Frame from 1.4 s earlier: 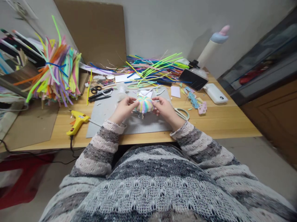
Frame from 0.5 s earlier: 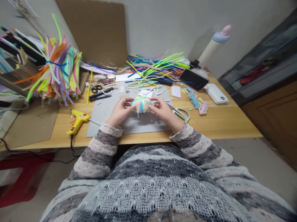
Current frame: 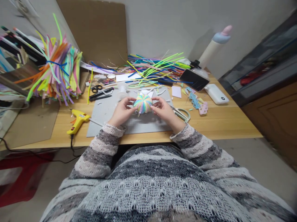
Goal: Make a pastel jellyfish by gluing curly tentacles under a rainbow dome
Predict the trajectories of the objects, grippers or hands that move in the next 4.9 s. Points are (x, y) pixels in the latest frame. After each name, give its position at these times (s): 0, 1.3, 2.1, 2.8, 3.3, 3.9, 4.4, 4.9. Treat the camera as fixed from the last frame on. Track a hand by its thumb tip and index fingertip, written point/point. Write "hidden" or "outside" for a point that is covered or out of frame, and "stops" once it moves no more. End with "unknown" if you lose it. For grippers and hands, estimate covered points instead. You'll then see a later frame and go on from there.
pastel pipe-cleaner jellyfish: (143, 104) (145, 103) (146, 97) (146, 107) (143, 110) (142, 106) (140, 112) (140, 113)
left hand: (139, 108)/(136, 101) (135, 105)/(134, 97) (141, 100)/(142, 94) (139, 115)/(139, 116) (132, 111)/(135, 107) (142, 114)/(138, 100) (139, 124)/(137, 103) (139, 124)/(139, 111)
right hand: (150, 107)/(151, 100) (154, 101)/(153, 99) (154, 97)/(154, 95) (147, 112)/(146, 101) (148, 120)/(147, 103) (150, 114)/(148, 104) (147, 119)/(145, 112) (145, 121)/(143, 112)

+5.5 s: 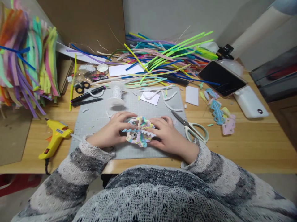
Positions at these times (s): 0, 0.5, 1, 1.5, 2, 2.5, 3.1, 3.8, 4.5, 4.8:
white spool of bead string: (116, 97) (116, 97) (116, 97) (116, 97) (116, 97) (116, 97) (110, 90) outside (116, 208) (105, 218)
left hand: (131, 135)/(138, 130) (133, 137)/(138, 131) (132, 137)/(137, 132) (133, 140)/(139, 131) (130, 138)/(134, 131) (123, 136)/(129, 128) (120, 100)/(117, 92) outside/(135, 219) outside/(125, 179) (97, 217)/(119, 190)
right hand: (147, 143)/(142, 131) (148, 141)/(143, 133) (147, 141)/(143, 133) (148, 141)/(143, 133) (151, 135)/(148, 132) (170, 119)/(164, 117) (201, 151)/(190, 156) (134, 219)/(134, 186) (154, 195)/(160, 196) (153, 194)/(158, 195)

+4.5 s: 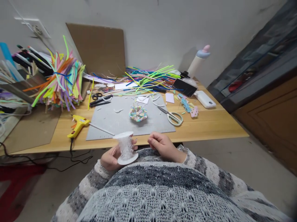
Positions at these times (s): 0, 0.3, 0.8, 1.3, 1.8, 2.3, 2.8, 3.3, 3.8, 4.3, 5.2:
pastel pipe-cleaner jellyfish: (138, 113) (138, 113) (138, 113) (138, 113) (138, 113) (138, 113) (138, 113) (138, 113) (139, 108) stops
white spool of bead string: (126, 148) (120, 150) (120, 149) (123, 148) (139, 146) (116, 134) (119, 101) (118, 102) stops
left hand: (116, 164)/(130, 139) (116, 145)/(126, 144) (116, 142)/(126, 140) (120, 142)/(130, 139) (140, 142)/(149, 137) (114, 133)/(125, 122) (123, 103)/(117, 104) (122, 104)/(122, 101) (135, 108)/(134, 107) (135, 107)/(135, 100) (139, 115)/(135, 98)
right hand: (148, 138)/(152, 145) (147, 139)/(151, 147) (146, 138)/(148, 141) (149, 138)/(151, 140) (162, 127)/(162, 130) (166, 125)/(164, 129) (155, 116)/(155, 113) (150, 112)/(148, 108) (144, 109)/(143, 106) (148, 107)/(146, 99) (148, 105)/(144, 105)

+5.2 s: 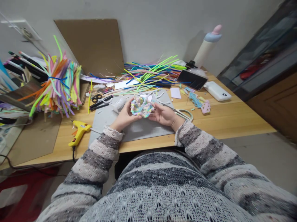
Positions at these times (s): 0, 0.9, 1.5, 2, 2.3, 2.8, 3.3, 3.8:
pastel pipe-cleaner jellyfish: (142, 107) (147, 106) (157, 100) (162, 70) (154, 63) (146, 75) (137, 74) (134, 69)
left hand: (142, 117)/(137, 97) (144, 115)/(142, 100) (136, 106)/(135, 99) (128, 102)/(138, 106) (125, 101)/(137, 104) (122, 91)/(125, 91) (128, 75)/(130, 74) (118, 71)/(119, 69)
right hand: (152, 104)/(148, 105) (157, 100)/(143, 104) (166, 91)/(154, 93) (165, 66)/(160, 69) (166, 67)/(145, 59) (143, 65)/(138, 64) unknown

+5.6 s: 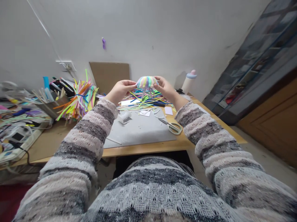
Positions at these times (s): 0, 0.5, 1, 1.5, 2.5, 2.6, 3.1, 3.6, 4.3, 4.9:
pastel pipe-cleaner jellyfish: (147, 84) (146, 98) (144, 124) (144, 124) (144, 126) stops
left hand: (138, 86)/(137, 86) (140, 94)/(138, 96) (140, 120)/(139, 119) (140, 125)/(141, 121) (140, 127)/(140, 123) (140, 127)/(140, 122) (140, 127)/(141, 122) (141, 127)/(140, 122) (141, 130)/(143, 129) (139, 130)/(143, 130)
right hand: (155, 84)/(151, 79) (153, 91)/(145, 99) (147, 121)/(146, 123) (153, 129)/(155, 133) (147, 135)/(149, 133) (147, 136)/(149, 133) (147, 135)/(148, 133) (147, 137)/(148, 133) (149, 132)/(148, 131) (150, 132)/(150, 134)

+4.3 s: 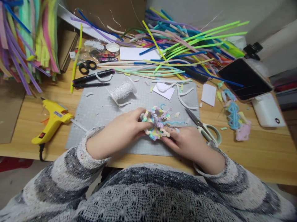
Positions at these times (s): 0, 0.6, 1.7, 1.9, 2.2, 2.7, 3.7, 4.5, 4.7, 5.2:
pastel pipe-cleaner jellyfish: (156, 123) (155, 123) (154, 124) (154, 123) (154, 124) (155, 122) (155, 123) (160, 119) (160, 119) (161, 113)
left hand: (149, 132)/(152, 128) (145, 131)/(152, 129) (142, 133)/(150, 129) (142, 132)/(150, 128) (142, 132)/(150, 128) (146, 132)/(150, 128) (146, 130)/(147, 126) (151, 130)/(145, 125) (151, 129)/(147, 122) (150, 119)/(151, 102)
right hand: (162, 136)/(159, 129) (162, 136)/(161, 134) (161, 138)/(160, 134) (159, 140)/(158, 134) (159, 140)/(160, 136) (162, 136)/(159, 131) (160, 137)/(160, 133) (190, 115)/(180, 111) (182, 114)/(166, 106) (174, 115)/(163, 105)

